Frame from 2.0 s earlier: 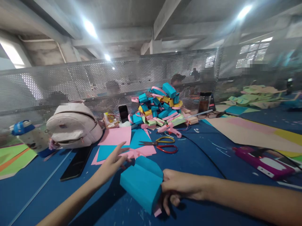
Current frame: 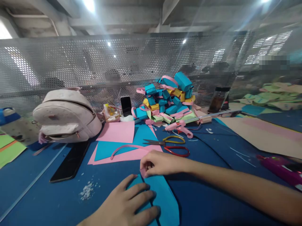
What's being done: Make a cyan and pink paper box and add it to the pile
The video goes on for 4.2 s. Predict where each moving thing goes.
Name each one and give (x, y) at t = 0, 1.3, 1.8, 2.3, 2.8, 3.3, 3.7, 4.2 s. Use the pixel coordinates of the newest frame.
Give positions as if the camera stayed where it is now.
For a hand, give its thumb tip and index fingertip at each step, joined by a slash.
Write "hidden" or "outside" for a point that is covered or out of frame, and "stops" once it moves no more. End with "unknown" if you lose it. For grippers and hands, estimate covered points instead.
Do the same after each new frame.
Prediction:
cyan paper box: (157, 202) (157, 208) (157, 209) (157, 211) (157, 210) (157, 212) (157, 214) (156, 215)
pink paper strip: (143, 172) (145, 174) (145, 175) outside outside outside outside outside
left hand: (151, 223)/(161, 211) outside/(166, 213) outside/(166, 212) outside/(166, 216) outside/(168, 213) outside/(167, 216) outside/(166, 217) outside/(165, 218)
right hand: (147, 177)/(143, 176) (146, 174)/(145, 174) (145, 176)/(145, 175) (148, 174)/(146, 175) (146, 175)/(144, 175) (147, 176)/(145, 176) (153, 185)/(156, 188) (160, 189)/(159, 190)

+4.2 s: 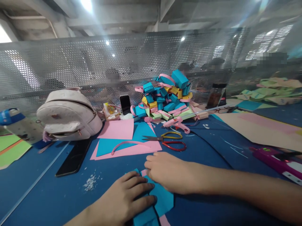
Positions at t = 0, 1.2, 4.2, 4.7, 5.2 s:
cyan paper box: (152, 199) (149, 200) (147, 204) stops
pink hot glue gun: (177, 124) (169, 130) (150, 152) (151, 150) (166, 121)
left hand: outside/(160, 201) outside/(158, 204) outside/(156, 209) stops
right hand: (156, 177)/(156, 179) (170, 137)/(179, 141) (158, 162)/(151, 158) (158, 159)/(157, 156) (164, 122)/(167, 131)

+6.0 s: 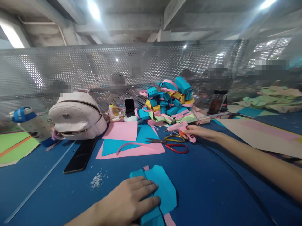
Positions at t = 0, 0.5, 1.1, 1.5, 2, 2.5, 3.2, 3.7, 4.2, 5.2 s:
cyan paper box: (154, 196) (154, 196) (155, 196) (156, 189) (158, 187) (157, 191) (157, 192) stops
pink paper strip: (169, 219) (169, 219) (169, 219) (167, 214) (168, 212) (169, 215) (169, 218) stops
left hand: outside/(162, 201) outside/(162, 203) outside/(163, 201) (158, 210)/(163, 196) (158, 209)/(162, 195) (158, 210)/(164, 197) (159, 225)/(165, 197) outside/(164, 197) outside/(165, 198) outside/(165, 198)
right hand: (181, 130)/(184, 138) (179, 130)/(179, 132) (165, 152)/(158, 146) (155, 156)/(146, 156) (156, 165)/(146, 162) (157, 170)/(150, 172) (159, 176)/(149, 172) (160, 174)/(150, 172) stops

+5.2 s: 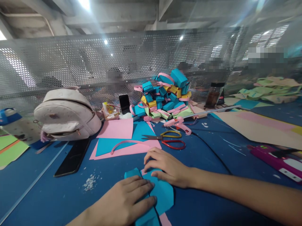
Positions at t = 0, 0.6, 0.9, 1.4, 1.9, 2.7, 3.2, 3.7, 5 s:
cyan paper box: (151, 196) (151, 193) (151, 193) (151, 192) (151, 194) (151, 195) (143, 181) stops
pink paper strip: (165, 220) (162, 215) (163, 214) (162, 212) (162, 215) (163, 217) (171, 216) (165, 204) (178, 215)
left hand: outside/(159, 201) (151, 214)/(157, 199) (152, 216)/(158, 199) (151, 213)/(158, 197) (151, 214)/(159, 199) (149, 214)/(157, 199) (147, 209)/(151, 181) (148, 217)/(154, 180) (148, 217)/(153, 182)
right hand: (153, 176)/(145, 174) (151, 174)/(141, 167) (153, 176)/(139, 159) (154, 178)/(138, 162) (153, 179)/(138, 166) (152, 175)/(140, 163) (162, 198)/(167, 198) outside (174, 194)/(166, 203)

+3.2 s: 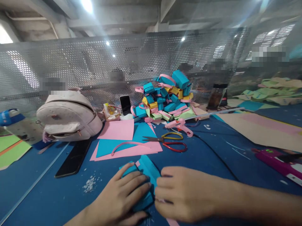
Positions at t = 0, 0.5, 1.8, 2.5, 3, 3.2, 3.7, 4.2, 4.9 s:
cyan paper box: (143, 184) (144, 184) (143, 184) (144, 183) (143, 182) (142, 182) (142, 184) (140, 181) (134, 177)
pink paper strip: (172, 222) (166, 208) (179, 221) (162, 198) (161, 195) (162, 198) (160, 188) (157, 195) (153, 185)
left hand: (147, 213)/(152, 185) (148, 222)/(154, 184) (148, 222)/(153, 185) (147, 219)/(154, 183) (147, 219)/(153, 181) (147, 220)/(150, 177) (148, 225)/(150, 181) (147, 223)/(149, 178) (144, 209)/(146, 179)
right hand: (162, 203)/(168, 203) outside (174, 199)/(166, 208) (171, 222)/(174, 222) (171, 210)/(178, 218) outside (163, 203)/(172, 210) (168, 222)/outside (161, 192)/(163, 191)

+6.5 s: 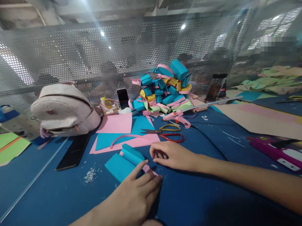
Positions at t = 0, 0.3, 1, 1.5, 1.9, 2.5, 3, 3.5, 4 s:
cyan paper box: (124, 165) (124, 165) (124, 165) (125, 167) (123, 170) (132, 176) (136, 174) (142, 174) (145, 177)
pink paper strip: (149, 170) (150, 172) (154, 172) (153, 164) (145, 157) hidden hidden (153, 156) hidden
left hand: outside/(165, 185) outside/(164, 192) (146, 195)/(162, 191) (119, 144)/(124, 142) (121, 153)/(121, 152) (127, 153)/(124, 153) (129, 155)/(123, 157) (132, 158)/(127, 159) (141, 163)/(144, 150)
right hand: (156, 160)/(154, 159) (155, 155)/(152, 156) (161, 184)/(154, 176) (159, 176)/(155, 174) (156, 164)/(154, 170) (155, 167)/(152, 171) (153, 164)/(150, 165) (151, 158)/(154, 153) (154, 156)/(155, 149)

